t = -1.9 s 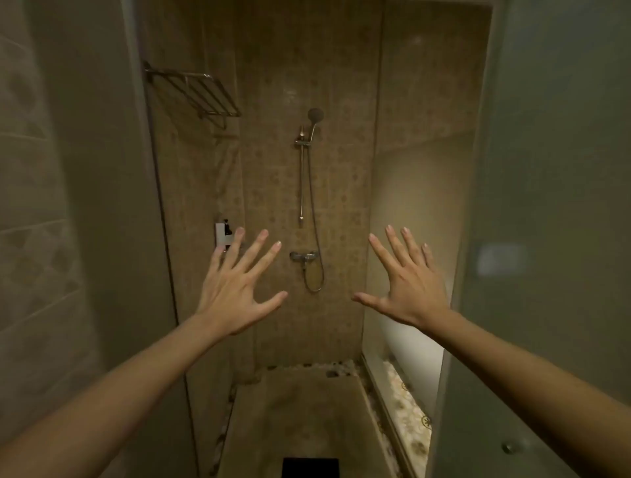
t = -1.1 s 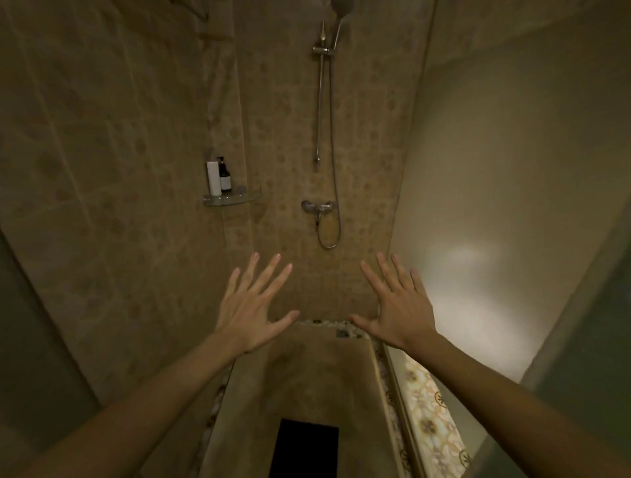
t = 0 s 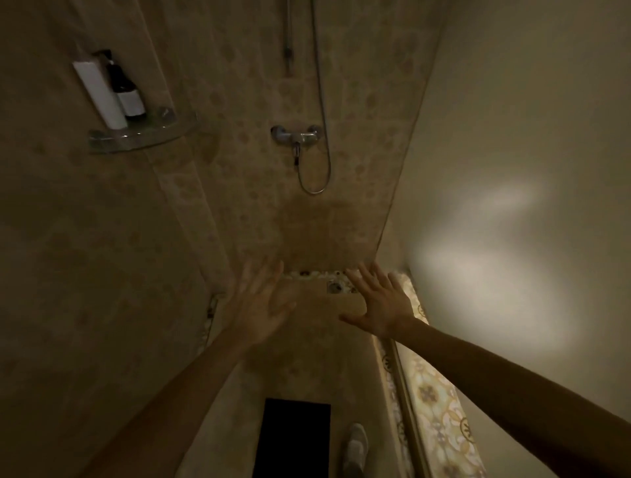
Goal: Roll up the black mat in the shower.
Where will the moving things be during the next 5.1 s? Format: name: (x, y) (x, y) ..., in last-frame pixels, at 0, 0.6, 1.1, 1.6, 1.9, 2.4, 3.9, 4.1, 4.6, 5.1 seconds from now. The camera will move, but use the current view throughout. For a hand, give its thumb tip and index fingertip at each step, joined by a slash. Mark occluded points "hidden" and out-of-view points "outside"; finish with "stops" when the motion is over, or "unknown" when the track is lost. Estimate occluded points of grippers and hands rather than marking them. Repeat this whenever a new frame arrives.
black rubber mat: (293, 443) (293, 443) (293, 443) (293, 443) (293, 443) (293, 443) (297, 452) (297, 456) (296, 463) (296, 464)
left hand: (295, 301)/(278, 260) (319, 247)/(299, 227) (278, 236)/(253, 232) (239, 268)/(211, 279) (237, 324)/(209, 351) (299, 379)/(293, 410) (324, 399)/(311, 405) (324, 403)/(310, 413) (315, 412)/(306, 418) (311, 412)/(308, 420)
right hand: (340, 312)/(349, 265) (370, 251)/(374, 223) (312, 226)/(304, 208) (251, 246)/(226, 235) (230, 300)/(195, 304) (251, 359)/(234, 380) (281, 396)/(287, 400) (278, 401)/(286, 406) (279, 413)/(287, 420) (288, 409)/(287, 419)

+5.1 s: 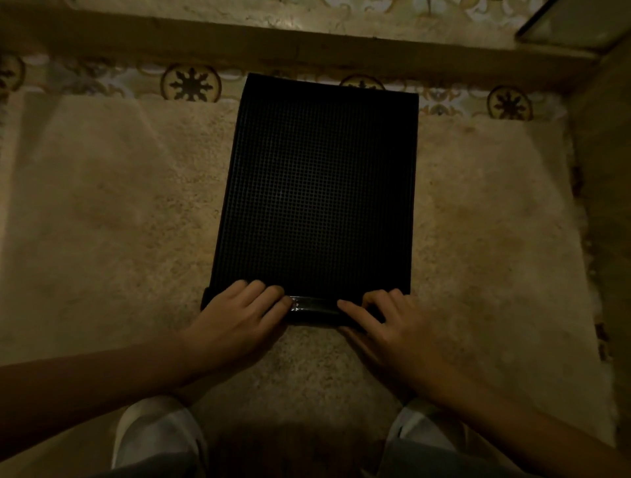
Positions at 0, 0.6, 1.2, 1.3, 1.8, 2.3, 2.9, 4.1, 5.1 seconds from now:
black rubber mat: (318, 199) (320, 190) (320, 195) (320, 196) (320, 188) (321, 186) (323, 188) (318, 185) (314, 174)
left hand: (274, 315)/(283, 295) (303, 298)/(293, 272) (288, 312)/(283, 286) (292, 314)/(284, 287) (272, 282)/(284, 274) (297, 271)/(295, 266) (285, 284)/(304, 269) (320, 273)/(295, 258) (314, 229)/(294, 228)
right hand: (347, 323)/(348, 297) (350, 301)/(344, 274) (346, 322)/(349, 297) (347, 320)/(348, 294) (349, 293)/(344, 276) (352, 282)/(345, 266) (357, 278)/(351, 266) (339, 230)/(350, 248) (341, 206)/(351, 219)

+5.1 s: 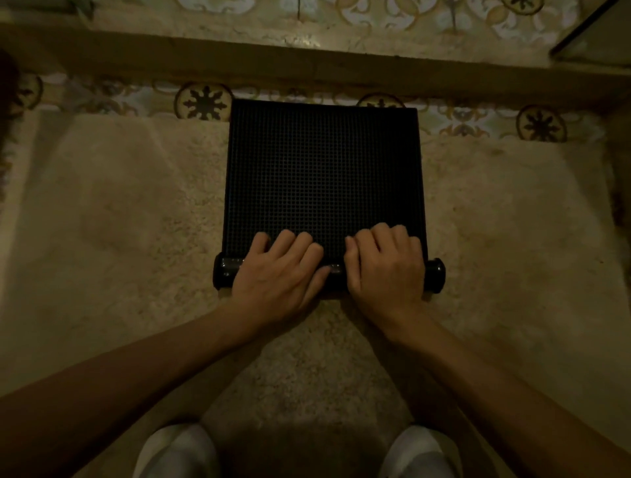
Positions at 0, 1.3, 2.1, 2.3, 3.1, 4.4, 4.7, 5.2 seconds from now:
black rubber mat: (324, 197) (323, 175) (325, 164) (327, 162) (327, 164) (328, 132) (328, 126) (325, 140)
left hand: (323, 259)/(302, 256) (318, 199)/(295, 197) (321, 154)/(303, 174) (322, 151)/(306, 175) (318, 151)/(298, 159) (331, 134)/(307, 106) (331, 137)/(299, 117) (312, 167)/(302, 110)
right hand: (353, 235)/(363, 247) (350, 190)/(364, 195) (350, 157)/(361, 169) (354, 154)/(362, 172) (348, 151)/(362, 159) (349, 90)/(364, 112) (344, 80)/(356, 104) (344, 168)/(353, 118)

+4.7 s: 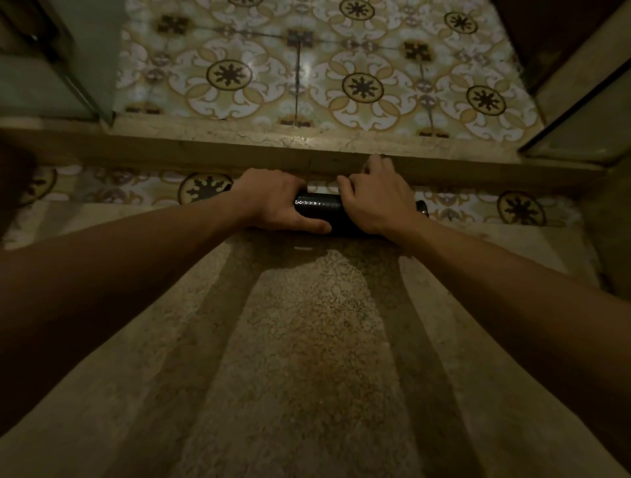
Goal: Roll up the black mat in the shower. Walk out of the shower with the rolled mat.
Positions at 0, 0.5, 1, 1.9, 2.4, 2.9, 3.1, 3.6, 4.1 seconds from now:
black rubber mat: (326, 213) (324, 227) (316, 255) hidden hidden hidden hidden hidden hidden
left hand: (329, 227)/(298, 204) (311, 252)/(302, 199) (277, 285)/(280, 222) unknown
right hand: (340, 174)/(352, 191) (342, 253)/(350, 206) (364, 288)/(365, 235) unknown

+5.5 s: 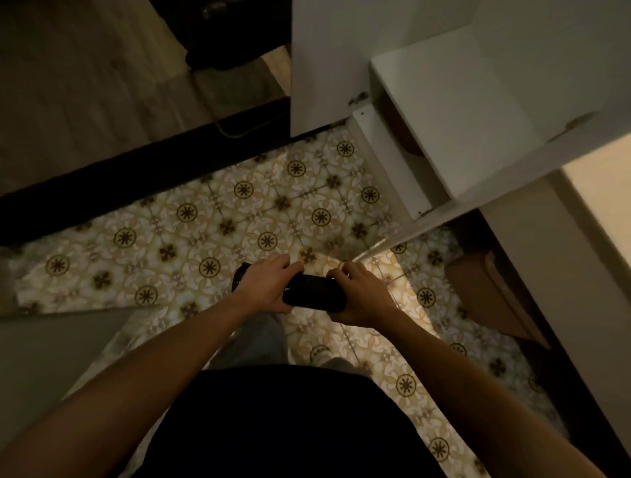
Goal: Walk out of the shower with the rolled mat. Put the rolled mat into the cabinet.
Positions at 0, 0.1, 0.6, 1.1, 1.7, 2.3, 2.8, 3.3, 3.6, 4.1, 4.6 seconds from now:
black rubber mat: (312, 292) (309, 258) (323, 166) (352, 127) (342, 154) (367, 146) (378, 132) (383, 129) (384, 131) (389, 129) (387, 125)
left hand: (292, 308)/(297, 274) (294, 275)/(296, 245) (307, 166)/(319, 148) (339, 122)/(354, 115) (333, 149)/(348, 146) (356, 144)/(371, 138) (370, 130)/(384, 125) (374, 127)/(388, 124) (374, 131)/(390, 126) (378, 124)/(397, 122) (374, 117)/(391, 113)
right hand: (330, 316)/(332, 282) (326, 285)/(330, 254) (327, 188)/(344, 169) (352, 144)/(369, 135) (339, 162)/(353, 158) (365, 154)/(375, 147) (374, 142)/(386, 132) (381, 136)/(393, 129) (382, 137)/(393, 134) (387, 143)/(401, 131) (388, 151)/(395, 139)

